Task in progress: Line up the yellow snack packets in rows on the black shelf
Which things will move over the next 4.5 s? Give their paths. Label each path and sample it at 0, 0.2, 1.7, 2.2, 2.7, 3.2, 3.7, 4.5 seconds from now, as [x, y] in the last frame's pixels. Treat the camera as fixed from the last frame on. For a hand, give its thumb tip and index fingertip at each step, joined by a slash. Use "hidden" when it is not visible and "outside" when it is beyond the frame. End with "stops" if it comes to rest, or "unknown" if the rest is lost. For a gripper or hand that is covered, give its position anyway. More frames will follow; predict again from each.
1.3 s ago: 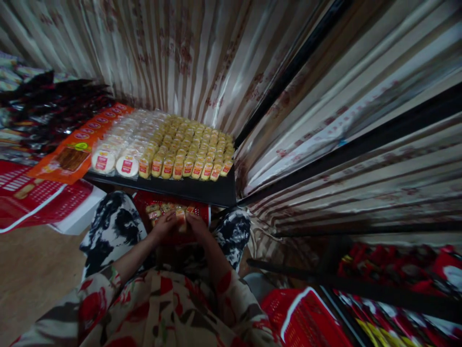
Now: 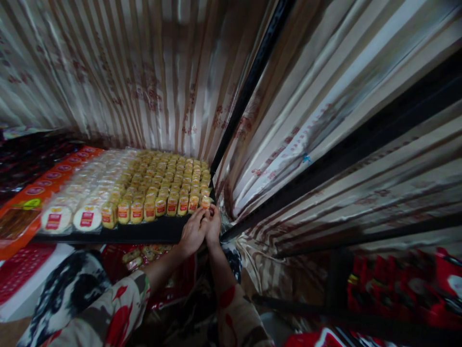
yellow snack packet: hidden hidden hidden hidden hidden [152, 258] [179, 237] [205, 177]

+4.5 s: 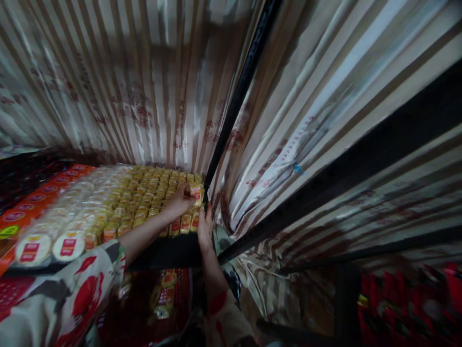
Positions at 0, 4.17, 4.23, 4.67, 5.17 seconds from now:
yellow snack packet: [196, 194] [204, 186] stops
yellow snack packet: hidden [197, 239] [197, 239] [185, 258] [172, 256]
right hand: [203, 208]/[208, 202] [189, 252]/[192, 240] [188, 255]/[190, 241] [185, 268]/[186, 245] [177, 257]/[183, 238]

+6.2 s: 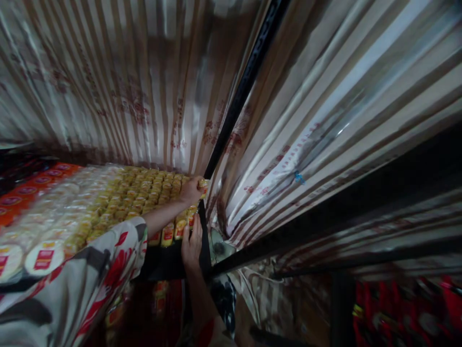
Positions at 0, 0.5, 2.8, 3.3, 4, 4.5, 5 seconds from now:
yellow snack packet: [203, 186] [202, 190] [201, 196] stops
yellow snack packet: hidden hidden hidden hidden [115, 305] [114, 313] [125, 302]
right hand: [188, 227]/[195, 215] [190, 228]/[196, 216] [118, 327]/[115, 329] [112, 323]/[113, 333] [125, 314]/[128, 308] [127, 319]/[125, 303] [143, 302]/[147, 282]

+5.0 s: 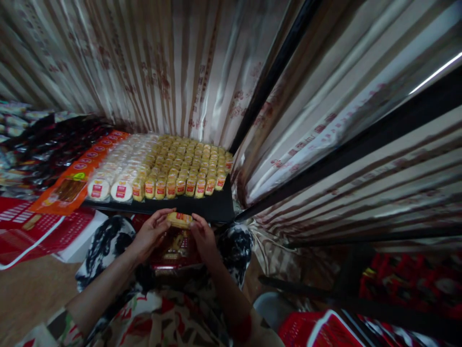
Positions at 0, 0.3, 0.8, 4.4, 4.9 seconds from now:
yellow snack packet: [180, 221] [192, 220] [206, 194] [229, 167] [229, 167]
left hand: [172, 223]/[173, 212] [188, 223]/[188, 217] [208, 196]/[209, 183] unknown
right hand: [192, 223]/[191, 215] [199, 218]/[202, 205] [219, 192]/[225, 183] unknown

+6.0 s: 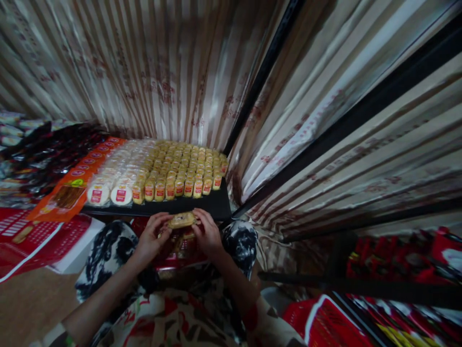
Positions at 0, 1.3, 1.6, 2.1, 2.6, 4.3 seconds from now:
yellow snack packet: [182, 220] [204, 203] [204, 189] [222, 167] [223, 171] [228, 173]
left hand: [170, 228]/[173, 219] [202, 204]/[202, 192] [206, 188]/[206, 184] [225, 165]/[226, 158] [229, 170]/[231, 169] unknown
right hand: [196, 225]/[191, 213] [206, 203]/[209, 190] [213, 194]/[217, 182] [216, 188]/[218, 180] [215, 189]/[218, 181] [169, 242]/[164, 238]

